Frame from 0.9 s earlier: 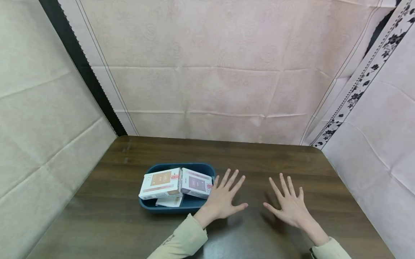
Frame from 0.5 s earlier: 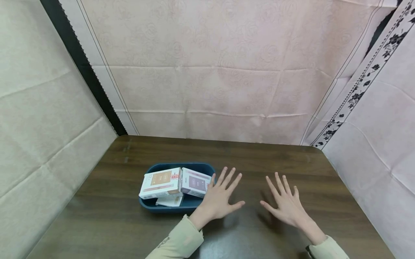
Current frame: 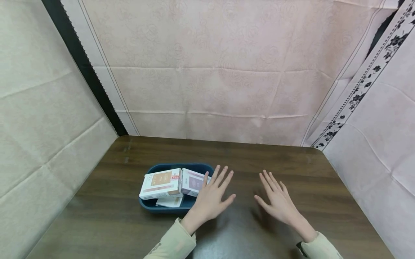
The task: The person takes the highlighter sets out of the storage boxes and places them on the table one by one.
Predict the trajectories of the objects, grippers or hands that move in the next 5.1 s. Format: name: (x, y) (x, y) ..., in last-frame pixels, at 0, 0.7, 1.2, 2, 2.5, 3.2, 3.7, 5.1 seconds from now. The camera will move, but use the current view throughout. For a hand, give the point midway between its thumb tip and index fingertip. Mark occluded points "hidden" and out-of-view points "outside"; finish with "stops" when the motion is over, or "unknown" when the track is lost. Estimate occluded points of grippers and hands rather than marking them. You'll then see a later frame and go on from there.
left hand: (233, 184) (207, 177) (182, 172) (146, 174) (136, 176) (138, 168) (138, 171) (134, 170)
right hand: (256, 185) (243, 180) (231, 179) (217, 180) (203, 184) (186, 185) (180, 182) (174, 178)

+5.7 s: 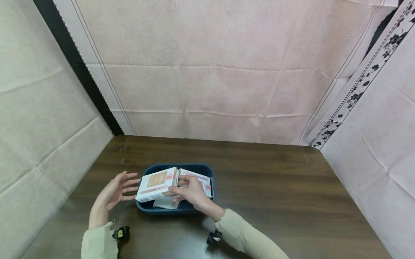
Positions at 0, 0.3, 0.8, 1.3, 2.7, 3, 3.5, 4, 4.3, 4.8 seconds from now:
white highlighter box with orange panel: (158, 184) (159, 186) (164, 184) (178, 176) (220, 164) (226, 164) (232, 163) (232, 164) (231, 167) (231, 172)
right hand: (170, 183) (173, 183) (180, 180) (195, 174) (238, 164) (244, 162) (249, 158) (248, 156) (246, 155) (244, 158)

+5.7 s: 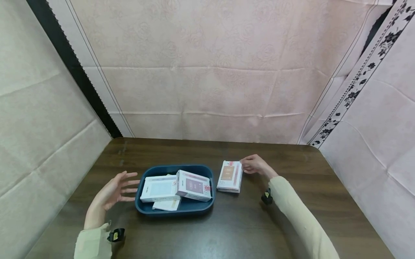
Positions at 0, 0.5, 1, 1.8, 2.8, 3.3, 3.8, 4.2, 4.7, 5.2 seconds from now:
right hand: (239, 162) (237, 163) (236, 162) (236, 162) (243, 157) (239, 160) (236, 162) (231, 163) (221, 167) (209, 172)

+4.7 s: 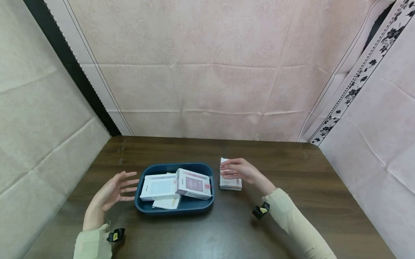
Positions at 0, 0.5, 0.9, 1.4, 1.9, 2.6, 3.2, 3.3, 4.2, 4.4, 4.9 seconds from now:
white highlighter box with purple panel: (193, 183) (193, 183) (193, 183) (193, 183) (193, 182) (192, 178) (192, 176) (192, 176) (187, 176) stops
right hand: (221, 165) (209, 170) (197, 177) (194, 183) (194, 181) (197, 178) (199, 176) (199, 176) (197, 173) (197, 174) (199, 171)

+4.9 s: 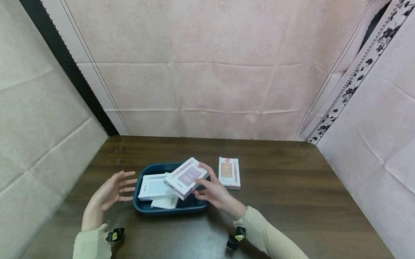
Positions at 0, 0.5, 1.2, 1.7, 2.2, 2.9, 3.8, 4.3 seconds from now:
white highlighter box with purple panel: (186, 178) (186, 177) (191, 177) (196, 176) (200, 176) (210, 175) (228, 173) (237, 175)
right hand: (198, 171) (202, 170) (202, 173) (208, 172) (211, 172) (219, 172) (237, 171) (246, 173)

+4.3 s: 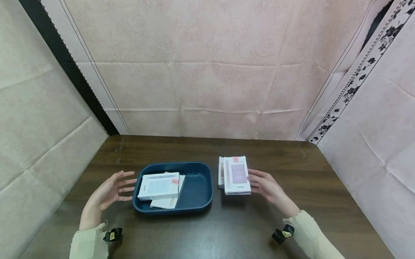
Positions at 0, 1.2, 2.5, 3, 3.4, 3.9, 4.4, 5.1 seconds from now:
white highlighter box with purple panel: (237, 176) (252, 174) stops
left hand: (128, 171) (137, 178) (138, 181) stops
right hand: (246, 173) (261, 172) (259, 172) (259, 172) (258, 172) (258, 173) (258, 172) (255, 165)

